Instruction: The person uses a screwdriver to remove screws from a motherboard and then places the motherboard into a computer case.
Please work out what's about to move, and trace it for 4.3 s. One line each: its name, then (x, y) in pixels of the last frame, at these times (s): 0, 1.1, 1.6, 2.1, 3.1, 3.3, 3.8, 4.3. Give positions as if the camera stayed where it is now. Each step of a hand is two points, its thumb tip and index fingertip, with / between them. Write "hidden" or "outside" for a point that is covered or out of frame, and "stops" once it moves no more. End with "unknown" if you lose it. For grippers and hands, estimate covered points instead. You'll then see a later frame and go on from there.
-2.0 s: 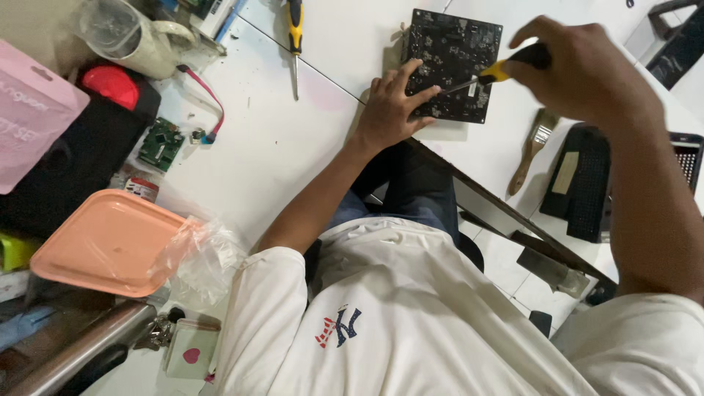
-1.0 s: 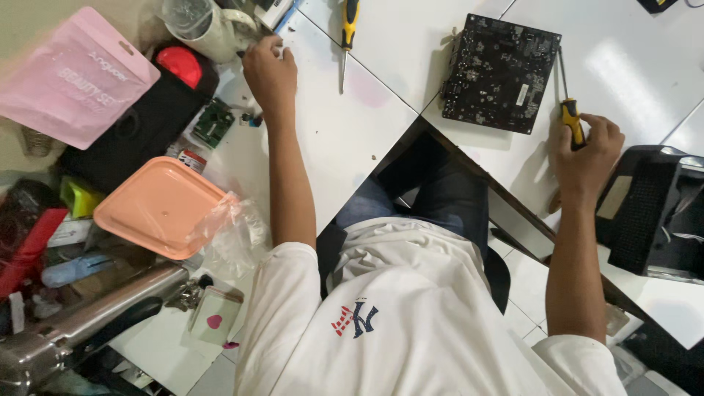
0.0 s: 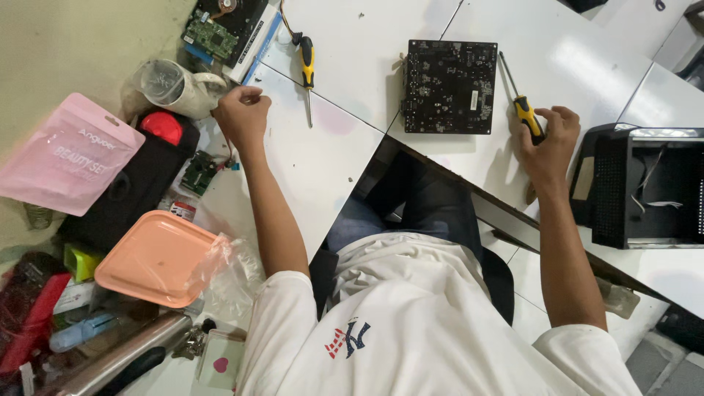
smaller yellow and black screwdriver: (308, 75) (314, 81) (494, 115) (499, 148) (506, 150) (509, 143) (478, 104) (473, 109)
left hand: (260, 103)/(261, 92) (303, 87)/(297, 67) (380, 109)/(374, 88) (486, 150)/(492, 112) (487, 168)/(507, 122) (491, 164)/(500, 116) (455, 122)/(456, 95) (456, 120)/(455, 96)
right hand: (525, 127)/(536, 110) (326, 103)/(326, 94) (468, 105)/(471, 115) (484, 155)/(487, 153) (490, 162)/(489, 164) (489, 152)/(490, 151) (466, 111)/(474, 113) (462, 115)/(468, 114)

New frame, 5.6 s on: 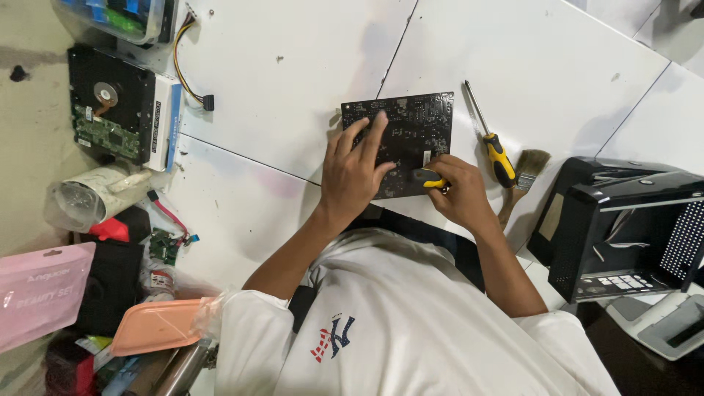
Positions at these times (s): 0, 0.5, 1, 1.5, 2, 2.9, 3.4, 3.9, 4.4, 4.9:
smaller yellow and black screwdriver: (436, 181) (437, 173) (431, 159) (435, 152) (436, 148) (475, 164) (468, 171) (474, 172) (463, 164) (462, 158)
left hand: (396, 162)/(386, 115) (397, 160)/(366, 106) (401, 146)/(374, 104) (405, 147)/(386, 106) (404, 145)/(389, 104) (414, 172)/(421, 162) (417, 170)/(414, 171) (404, 155)/(436, 144) (414, 149)/(442, 142) (409, 153)/(463, 131)
right hand: (426, 184)/(422, 178) (427, 175)/(428, 174) (417, 167)/(427, 162) (419, 168)/(427, 157) (420, 162)/(433, 158) (453, 169)/(457, 161) (449, 176)/(452, 175) (455, 173)/(473, 187) (452, 171)/(463, 176) (442, 162)/(444, 167)

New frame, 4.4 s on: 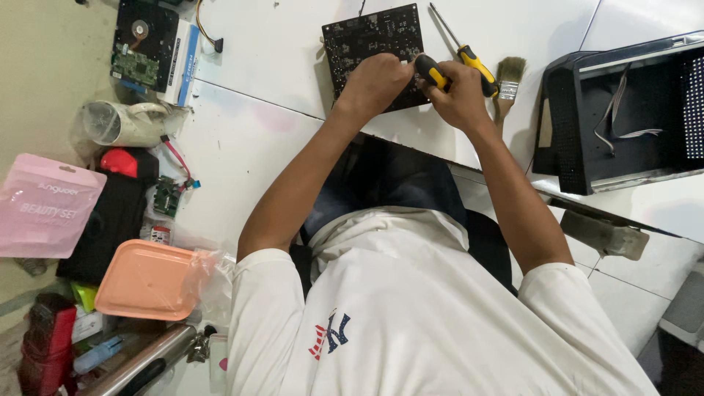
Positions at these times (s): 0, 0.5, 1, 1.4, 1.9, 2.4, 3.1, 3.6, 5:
smaller yellow and black screwdriver: (435, 75) (431, 65) (448, 69) (433, 78) (423, 71) (418, 68) (403, 64) (401, 70) (406, 70)
left hand: (389, 73)/(413, 61) (384, 76)/(423, 28) (388, 91)/(399, 16) (388, 93)/(400, 19) (385, 90)/(400, 30) (403, 92)/(404, 84) (398, 89)/(402, 80) (402, 89)/(401, 79) (408, 83)/(386, 91)
right hand: (426, 85)/(437, 88) (414, 74)/(417, 78) (424, 67)/(431, 70) (409, 77)/(421, 78) (399, 71)/(414, 73) (395, 70)/(401, 17) (400, 62)/(397, 47) (397, 64)/(397, 55) (418, 71)/(404, 55)

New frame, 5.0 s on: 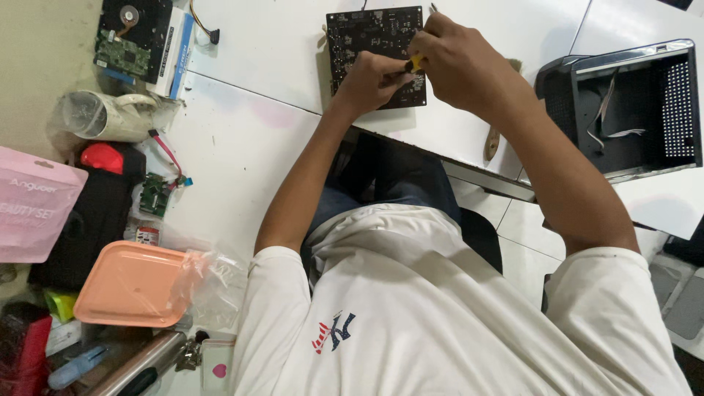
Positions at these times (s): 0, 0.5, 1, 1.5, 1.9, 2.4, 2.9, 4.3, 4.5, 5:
black motherboard: (376, 58) (376, 57) (378, 57) (381, 57) (380, 59) (377, 58) (375, 59) (388, 56) (389, 56) (362, 64)
smaller yellow and black screwdriver: (415, 64) (401, 67) (401, 59) hidden hidden hidden (397, 67) hidden hidden hidden
left hand: (412, 78)/(390, 85) (408, 79)/(385, 87) (405, 78)/(410, 71) (410, 79)/(380, 87) (403, 75)/(400, 81) (404, 76)/(389, 87) (396, 79)/(386, 86) (379, 71)/(371, 23) (378, 69)/(353, 9) (379, 108)/(327, 65)
right hand: (427, 65)/(413, 49) (400, 54)/(413, 48) (419, 65)/(393, 39) (408, 51)/(429, 65) (407, 57)/(399, 37) (412, 59)/(420, 70) (405, 63)/(400, 55) (405, 66)/(395, 57) (407, 67)/(398, 65) (401, 62)/(400, 62)

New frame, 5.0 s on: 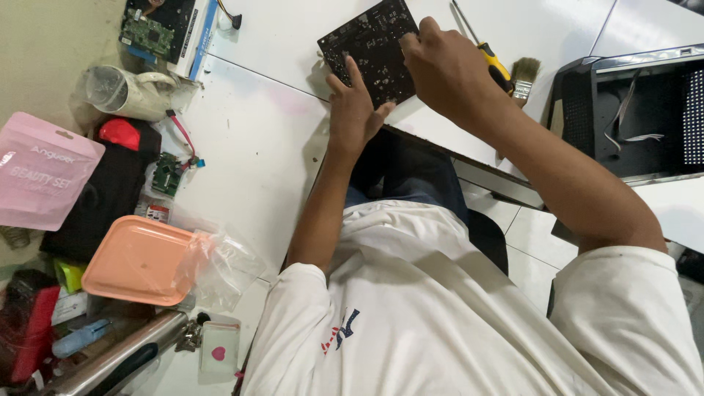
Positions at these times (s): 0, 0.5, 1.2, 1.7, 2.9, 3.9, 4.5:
black motherboard: (380, 58) (381, 67) (380, 77) (379, 81) (379, 78) (386, 64) (386, 64)
smaller yellow and black screwdriver: hidden hidden (427, 47) (431, 52) (415, 44) (435, 51) (452, 51)
left hand: (394, 104)/(344, 58) (377, 73)/(352, 21) (366, 79)/(342, 55) (363, 73)/(344, 62) (364, 72)/(345, 63) (353, 36)/(342, 12) (203, 91)/(212, 100)
right hand: (419, 56)/(418, 55) (432, 50)/(432, 59) (435, 60)/(437, 30) (430, 49)/(464, 28) (412, 17)/(418, 8) (452, 68)/(445, 63) (469, 72)/(462, 68)

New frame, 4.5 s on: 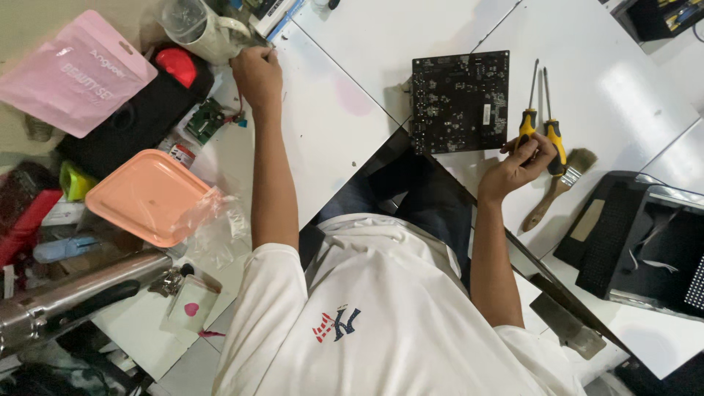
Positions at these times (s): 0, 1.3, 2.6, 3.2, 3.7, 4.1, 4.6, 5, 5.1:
smaller yellow and black screwdriver: (529, 119) (527, 122) (517, 53) (517, 71) (493, 72) (473, 75) stops
left hand: (272, 52)/(277, 65) (320, 72)/(321, 66) (476, 52)/outside (490, 61)/(499, 7) (426, 48)/(428, 29) (439, 66)/(434, 59) stops
right hand: (537, 145)/(531, 138) (537, 142)/(535, 136) (493, 55)/(495, 40) (490, 59)/(498, 54) (473, 71)/(472, 63) (453, 75)/(451, 72) (451, 75)/(450, 72) stops

